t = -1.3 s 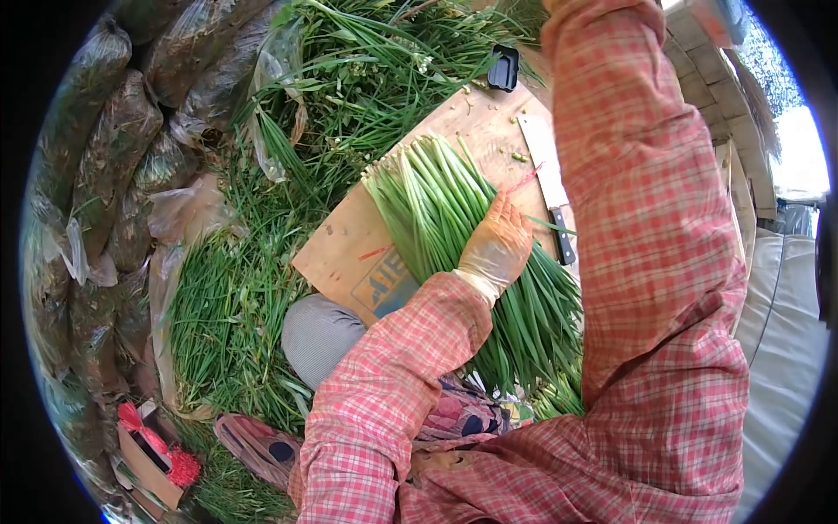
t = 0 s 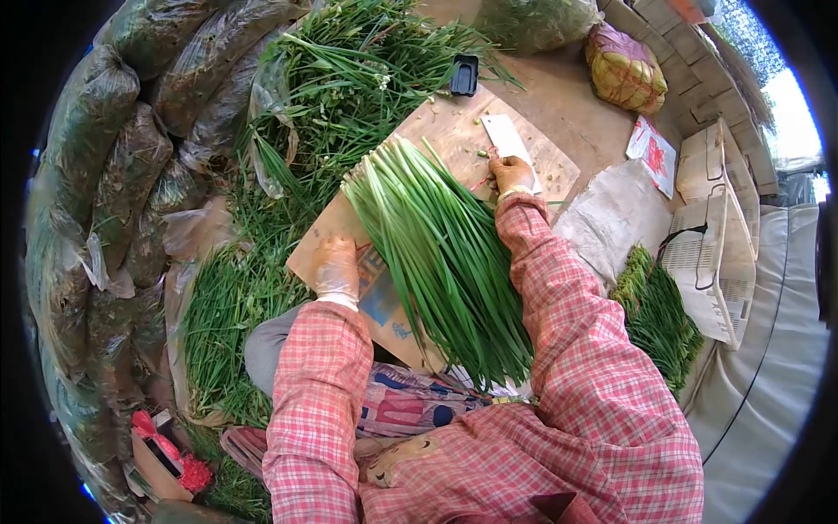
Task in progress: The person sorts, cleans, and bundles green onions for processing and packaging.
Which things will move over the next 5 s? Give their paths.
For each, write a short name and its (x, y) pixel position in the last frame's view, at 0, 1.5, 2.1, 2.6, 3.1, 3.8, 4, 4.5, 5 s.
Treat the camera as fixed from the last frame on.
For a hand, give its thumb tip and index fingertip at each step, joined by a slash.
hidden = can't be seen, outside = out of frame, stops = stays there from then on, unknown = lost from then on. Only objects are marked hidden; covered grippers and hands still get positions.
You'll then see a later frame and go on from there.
bunch of cleaned green onions: (443, 249) (443, 254) (444, 255) (438, 260) (438, 260) (438, 260) (438, 260) (432, 262) (440, 253)
red plastic tying string: (490, 157) (466, 168) (468, 168) (471, 168) (479, 166) (481, 175) (481, 175) (429, 220) (439, 198)
left hand: (350, 257)/(348, 246) (434, 229)/(421, 206) (426, 222)/(419, 219) (334, 322)/(326, 315) (354, 269)/(351, 266) (398, 238)/(399, 238) (397, 236)/(398, 230) (416, 233)/(419, 234) (432, 204)/(431, 208)
right hand: (489, 158)/(493, 162) (462, 177)/(467, 177) (462, 177)/(466, 178) (466, 177)/(467, 179) (473, 171)/(474, 174) (475, 172)/(475, 176) (473, 174)/(474, 178) (441, 188)/(449, 187) (441, 201)/(448, 200)

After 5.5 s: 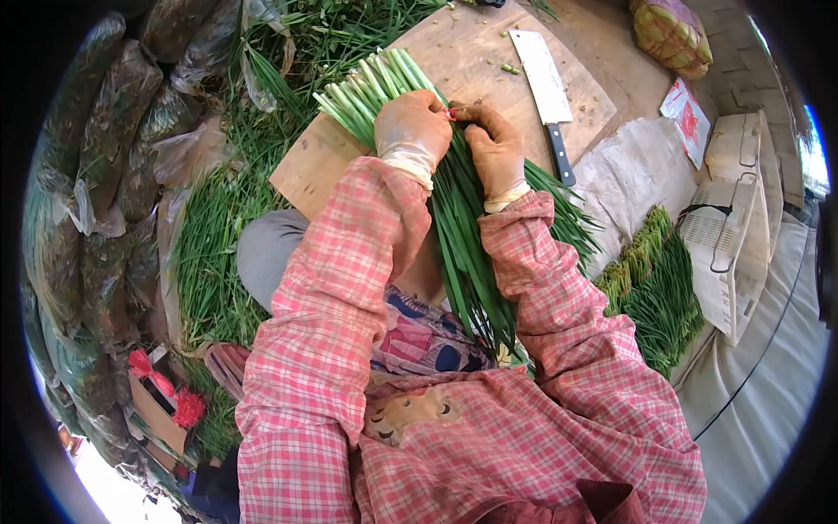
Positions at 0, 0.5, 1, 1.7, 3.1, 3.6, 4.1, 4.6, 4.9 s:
bunch of cleaned green onions: (458, 177) (450, 184) (432, 175) (425, 168) (413, 180) (437, 157) (480, 140) (662, 144) (477, 154)
red plastic tying string: (452, 115) (449, 111) (453, 118) (451, 120) hidden hidden hidden hidden (420, 181)
left hand: (438, 110)/(433, 117) (438, 114)/(436, 116) (456, 145)/(451, 93) (436, 136)/(434, 127) (342, 289)/(331, 162) (397, 271)/(364, 154) (425, 251)/(389, 138) (422, 219)/(490, 108) (410, 164)/(411, 108)
right hand: (460, 119)/(460, 111) (447, 116)/(452, 111) (454, 115)/(458, 106) (448, 117)/(453, 117) (382, 264)/(388, 225) (387, 283)/(397, 249) (430, 303)/(435, 276) (464, 203)/(467, 166) (429, 259)/(421, 246)

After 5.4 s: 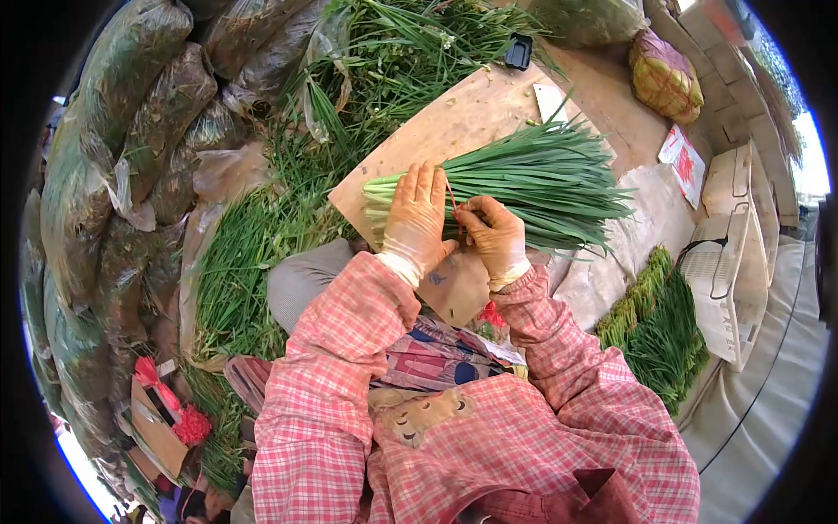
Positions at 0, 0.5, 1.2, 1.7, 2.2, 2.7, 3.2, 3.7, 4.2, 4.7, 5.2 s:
bunch of cleaned green onions: (504, 194) (481, 176) (461, 177) (435, 183) (475, 76) (434, 182) (424, 178) (416, 178) (416, 182) (422, 184) (275, 169)
cleaver with black handle: (553, 107) (553, 107) (553, 107) (553, 107) (567, 140) (576, 181) (545, 210) (526, 184) (516, 174) (585, 126) (600, 142)
red plastic tying string: (452, 199) (434, 169) (440, 189) (449, 182) (458, 176) (468, 169) (459, 165) (455, 170) (453, 169) (373, 170) (271, 180)
left hand: (453, 240)/(437, 168) (435, 178)/(421, 151) (492, 259)/(477, 243) (449, 206)/(414, 170) (509, 143)/(549, 46) (505, 226)/(527, 155) (504, 205)/(513, 156) (504, 203)/(504, 166) (501, 209)/(502, 170) (493, 223)/(505, 171) (222, 146)/(195, 126)
right hand: (461, 213)/(465, 209) (424, 171)/(427, 174) (409, 131)/(415, 120) (460, 218)/(492, 186) (552, 171)/(578, 159) (573, 238)/(580, 225) (549, 271)/(557, 259) (530, 229)/(536, 232) (520, 224)/(520, 226) (582, 162)/(590, 155) (491, 121)/(529, 109)

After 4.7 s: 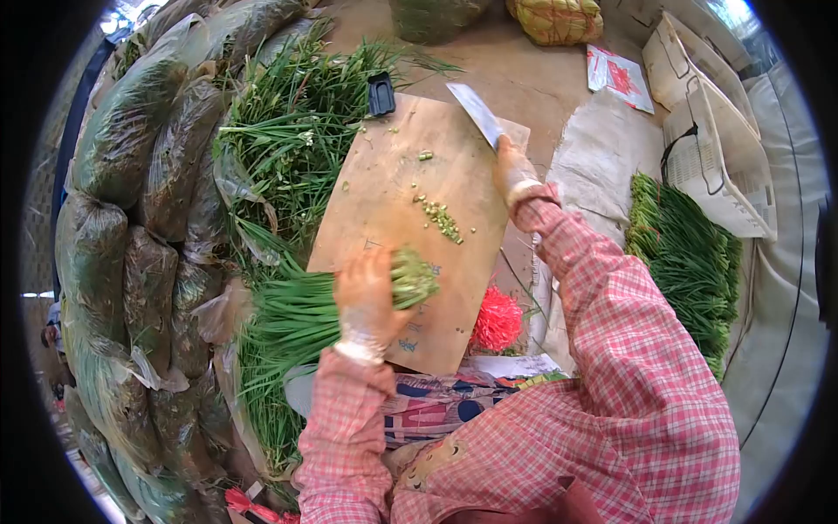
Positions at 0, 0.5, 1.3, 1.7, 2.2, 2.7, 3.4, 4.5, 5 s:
bunch of cleaned green onions: (327, 304) (232, 336) (332, 409) (697, 447) (666, 360) hidden hidden hidden hidden
cleaver with black handle: (482, 121) (505, 127) (505, 127) (505, 127) (505, 127) (505, 127) (505, 127) hidden hidden
red plastic tying string: (301, 297) (235, 343) (297, 396) (726, 436) (648, 332) hidden hidden hidden hidden
left hand: (411, 294)/(392, 248) (189, 340)/(165, 329) (256, 384)/(182, 204) (614, 392)/(622, 300) (294, 311)/(261, 281) (292, 430)/(273, 418) (328, 460)/(313, 454) (295, 387)/(281, 379) (348, 421)/(327, 416)
right hand: (495, 160)/(501, 146) (387, 181)/(414, 147) (382, 458)/(489, 397) (669, 471)/(688, 444) (655, 343)/(662, 341) (534, 298)/(536, 303) (518, 290)/(525, 293) (270, 368)/(259, 361) (321, 395)/(316, 378)

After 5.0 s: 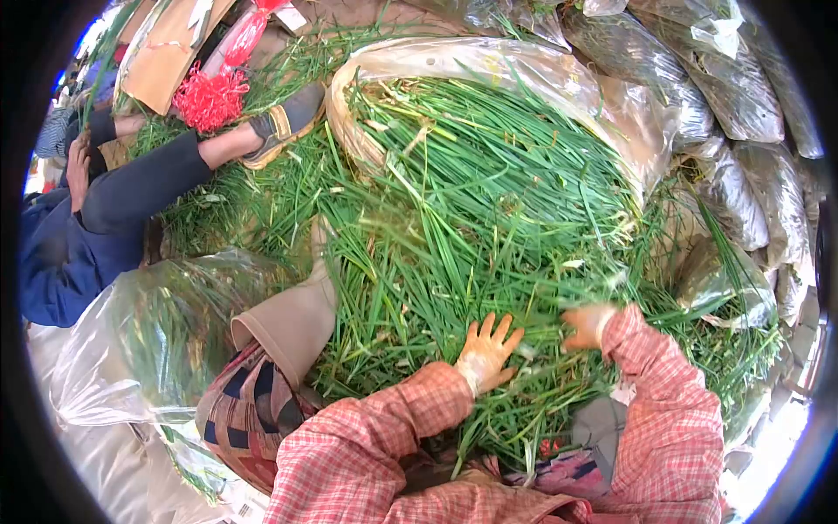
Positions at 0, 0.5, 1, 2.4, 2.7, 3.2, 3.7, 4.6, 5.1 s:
bunch of untrimmed green onions: hidden hidden hidden (404, 133) (384, 148) (383, 130) (475, 92) (552, 96) (610, 142)
left hand: (513, 368)/(520, 327) (515, 364)/(522, 325) (513, 331)/(519, 301) (346, 140)/(342, 135) (321, 137)/(335, 127) (328, 107)/(340, 97) (389, 88)/(356, 51) (566, 141)/(554, 96) (461, 129)/(459, 108)
right hand: (564, 346)/(573, 322) (393, 197)/(405, 188) (527, 73)/(526, 67) (408, 135)/(419, 88) (406, 173)/(422, 121) (399, 135)/(402, 99) (501, 91)/(502, 55) (547, 117)/(549, 75) (676, 159)/(665, 126)

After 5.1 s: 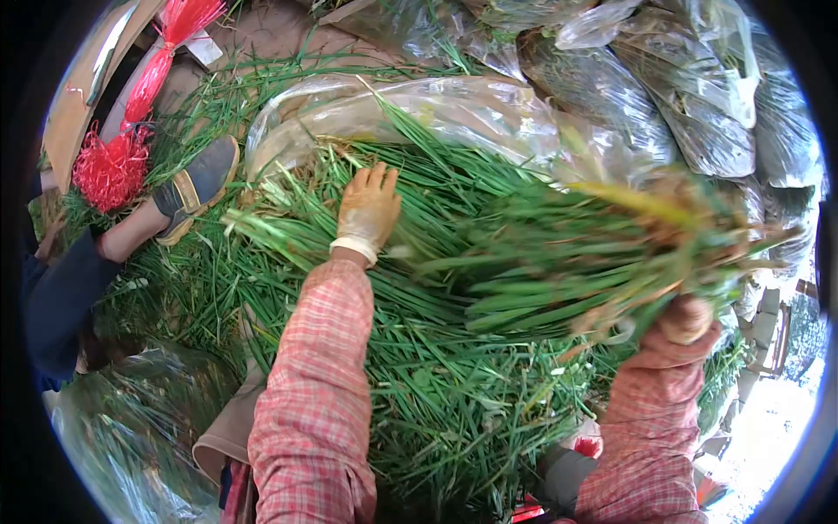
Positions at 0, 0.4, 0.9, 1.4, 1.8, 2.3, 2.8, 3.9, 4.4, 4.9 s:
bunch of untrimmed green onions: (602, 255) (812, 351) outside outside outside hidden hidden outside (705, 520) hidden
left hand: (396, 199)/(393, 171) (391, 250)/(406, 239) outside outside outside unknown

